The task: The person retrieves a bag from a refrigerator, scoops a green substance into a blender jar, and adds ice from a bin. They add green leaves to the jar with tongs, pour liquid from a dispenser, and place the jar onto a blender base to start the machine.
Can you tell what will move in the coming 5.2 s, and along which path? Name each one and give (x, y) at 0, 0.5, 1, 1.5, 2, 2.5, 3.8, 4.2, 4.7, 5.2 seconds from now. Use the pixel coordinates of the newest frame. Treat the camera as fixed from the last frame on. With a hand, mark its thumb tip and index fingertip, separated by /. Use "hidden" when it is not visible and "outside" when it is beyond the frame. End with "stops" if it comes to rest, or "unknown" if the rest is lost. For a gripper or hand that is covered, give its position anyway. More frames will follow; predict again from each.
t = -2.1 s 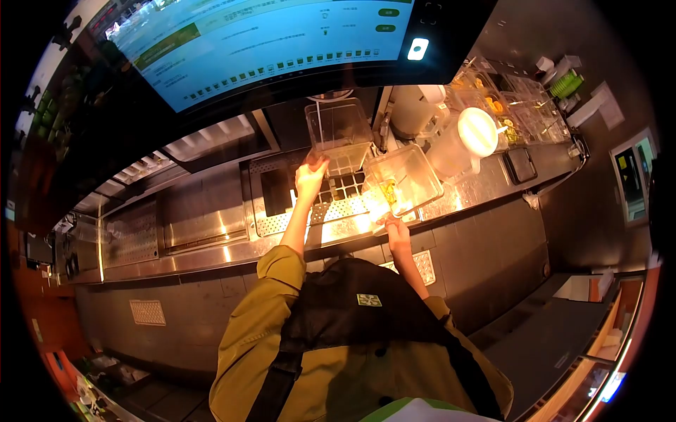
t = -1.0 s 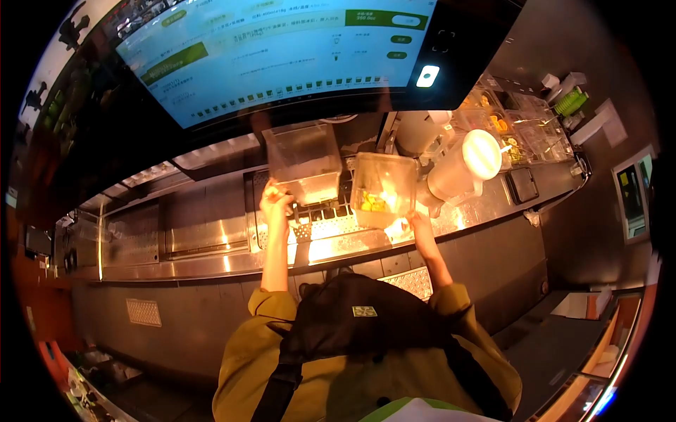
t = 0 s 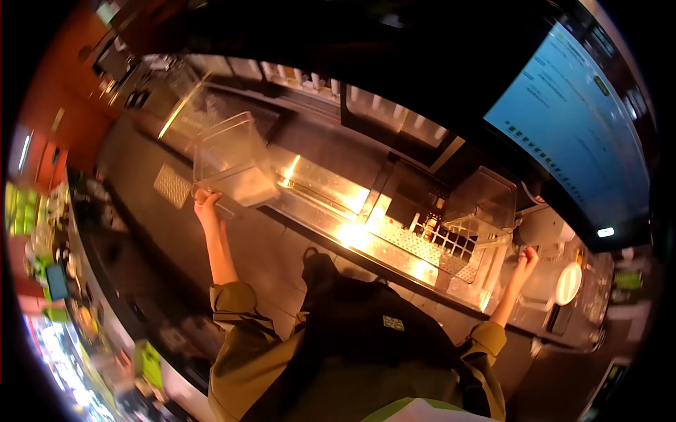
clear square blender jar: (235, 164) (198, 121) (201, 128) (193, 120) (194, 125) (206, 136) (203, 132) (203, 123) (193, 125) (211, 143)
metal ice scoop: hidden hidden hidden hidden hidden hidden (310, 155) (254, 105) (205, 107) hidden
stainless steel ice bin lid: (322, 179) (322, 179) (322, 179) (316, 151) hidden hidden hidden hidden hidden hidden
left hand: (217, 196)/(211, 188) (194, 146)/(195, 145) (196, 141)/(198, 141) (195, 140)/(193, 141) (195, 138)/(193, 140) (194, 140)/(194, 141) (198, 142)/(197, 146) (204, 148)/(201, 149) (198, 142)/(196, 146) (198, 128)/(199, 135)
right hand: (522, 254)/(527, 247) (599, 228)/(625, 231) (403, 182)/(407, 175) (302, 169)/(310, 171) (292, 168)/(296, 166) (359, 162)/(362, 157) (325, 173)/(323, 172) (276, 112)/(280, 109) (220, 96)/(235, 104) (360, 168)/(363, 169)

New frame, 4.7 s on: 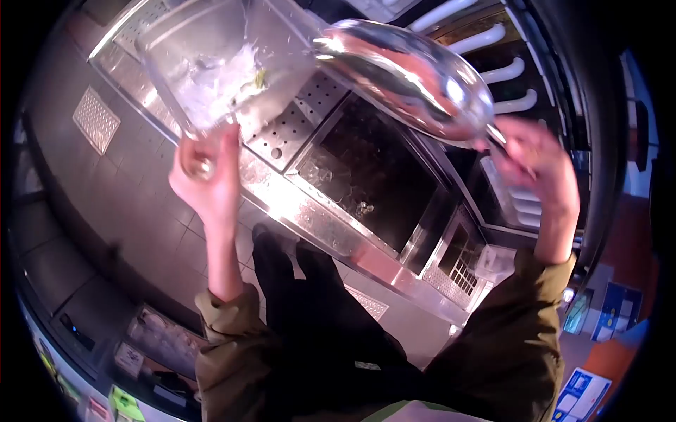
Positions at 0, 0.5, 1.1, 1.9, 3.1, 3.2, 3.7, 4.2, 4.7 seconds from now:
clear square blender jar: (222, 65) (266, 136) (240, 118) (225, 40) (247, 117) (239, 102) (407, 271) (493, 378) (522, 351)
metal ice scoop: (407, 82) hidden hidden (411, 135) (326, 177) (324, 174) hidden hidden hidden
left hand: (230, 130)/(222, 140) (252, 90)/(241, 111) (203, 95)/(211, 101) (227, 91)/(215, 111) (226, 74)/(215, 99) (211, 79)/(199, 107) (357, 352)/(341, 343) (489, 381)/(494, 379) (520, 354)/(523, 350)
right hand: (513, 140)/(478, 144) (385, 166)/(385, 167) (341, 169)/(338, 160) (441, 182)/(431, 177) (344, 174)/(344, 172) (352, 173)/(353, 162) (436, 324)/(435, 320) (447, 395)/(448, 393) (516, 353)/(516, 351)

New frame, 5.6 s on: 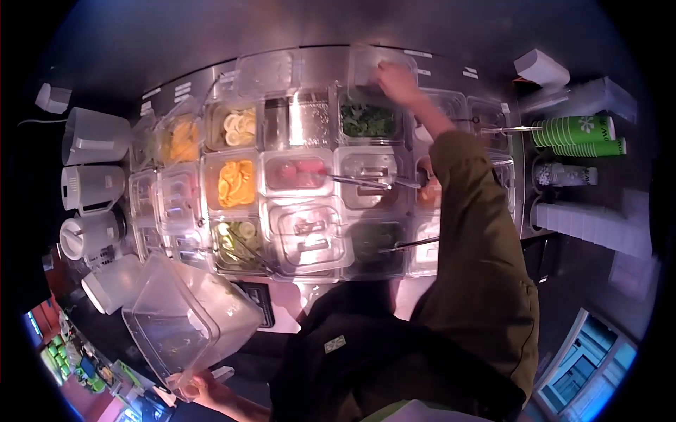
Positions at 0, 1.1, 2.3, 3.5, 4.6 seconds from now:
clear square blender jar: (190, 319) (172, 326) (305, 195) (166, 348) (66, 250)
metal tongs: (364, 183) hidden (394, 208) (138, 344) (90, 289)
bunch of green leaves: (368, 120) (368, 120) (290, 231) (150, 380) (57, 262)
left hand: (197, 377)/(182, 370) (176, 394)/(160, 386) (261, 295)/(236, 302) (155, 396)/(157, 398) (54, 272)/(57, 276)
right hand: (380, 82)/(379, 76) (338, 188)/(345, 168) (464, 288)/(447, 252) (139, 380)/(139, 373) (78, 296)/(79, 296)

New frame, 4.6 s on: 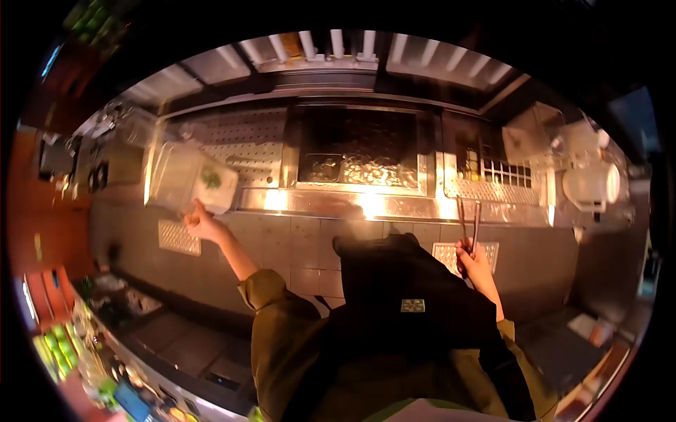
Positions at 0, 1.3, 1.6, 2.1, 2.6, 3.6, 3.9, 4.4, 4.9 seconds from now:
clear square blender jar: (193, 179) (171, 180) stops
clear square blender jar: (533, 135) (531, 154) (528, 189) (395, 235) (228, 171) (220, 192) (223, 192) (225, 190) (234, 185)
metal tongs: (468, 232) (605, 221) hidden hidden hidden hidden hidden hidden hidden
bunch of green leaves: (210, 178) (193, 169) stops
left hand: (196, 199)/(202, 218) (548, 185)/(550, 186) (559, 238)/(552, 228) (428, 296)/(422, 294) (232, 215)/(226, 222) (226, 216)/(223, 215) (217, 222)/(220, 218) (218, 224)/(216, 220) (239, 213)/(236, 212)
right hand: (458, 249)/(458, 248) (598, 232)/(604, 227) (591, 180)/(595, 177) (594, 220)/(596, 220) (367, 162)/(361, 159) (366, 161)/(373, 161) (376, 125)/(383, 124) (349, 152)/(346, 147) (356, 154)/(355, 158)

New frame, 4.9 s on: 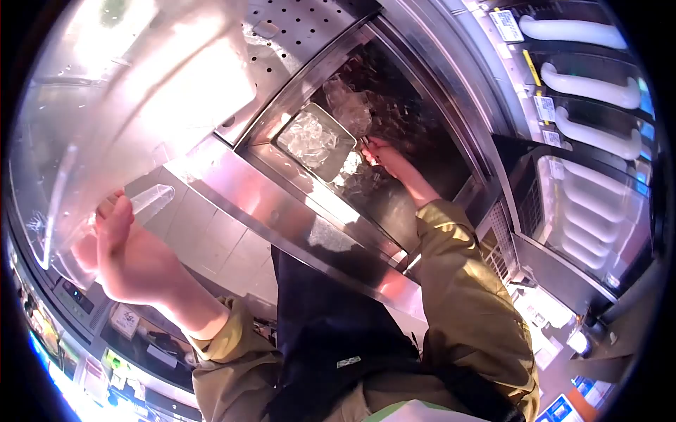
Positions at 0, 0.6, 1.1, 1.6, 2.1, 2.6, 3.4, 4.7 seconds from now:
clear square blender jar: (148, 105) (104, 52) (97, 100) (174, 126) (178, 145) (154, 148) (74, 126) (191, 126)
metal ice scoop: (350, 109) (558, 98) (546, 130) (428, 111) (374, 110) (347, 111) hidden (355, 97)
left hand: (120, 214)/(114, 212) (114, 210)/(102, 208) (115, 188)/(115, 205) (102, 211)/(100, 184) (98, 216)/(111, 187) (117, 193)/(130, 203) (125, 196)/(130, 216) (105, 176)/(130, 190)
right hand: (366, 145)/(362, 149) (615, 247)/(581, 244) (598, 249)/(566, 236) (402, 109)/(405, 110) (355, 132)/(353, 122) (363, 148)/(361, 150) unknown

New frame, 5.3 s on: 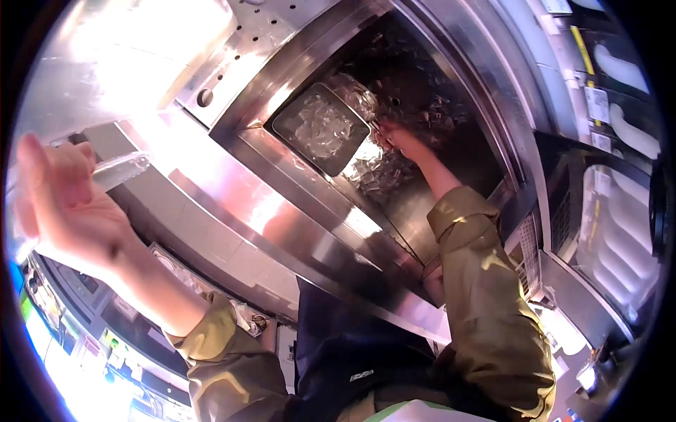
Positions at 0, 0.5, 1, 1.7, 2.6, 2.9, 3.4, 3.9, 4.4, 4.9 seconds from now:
clear square blender jar: (121, 58) hidden hidden hidden outside outside (502, 397) (537, 373) (549, 367) (560, 345)
metal ice scoop: (354, 100) (448, 121) hidden hidden hidden hidden hidden hidden hidden hidden
stainless steel ice bin lid: hidden hidden hidden (483, 125) (460, 177) (460, 177) hidden hidden hidden hidden
metal tongs: hidden hidden hidden hidden hidden hidden (540, 339) (553, 341) (563, 343) (571, 343)
bunch of green leaves: hidden hidden hidden hidden hidden hidden (561, 309) (561, 309) (561, 309) (572, 336)
left hand: (35, 145)/(62, 188) (37, 127)/(45, 157) unknown
right hand: (376, 129)/(373, 134) (480, 192)/(468, 200) unknown

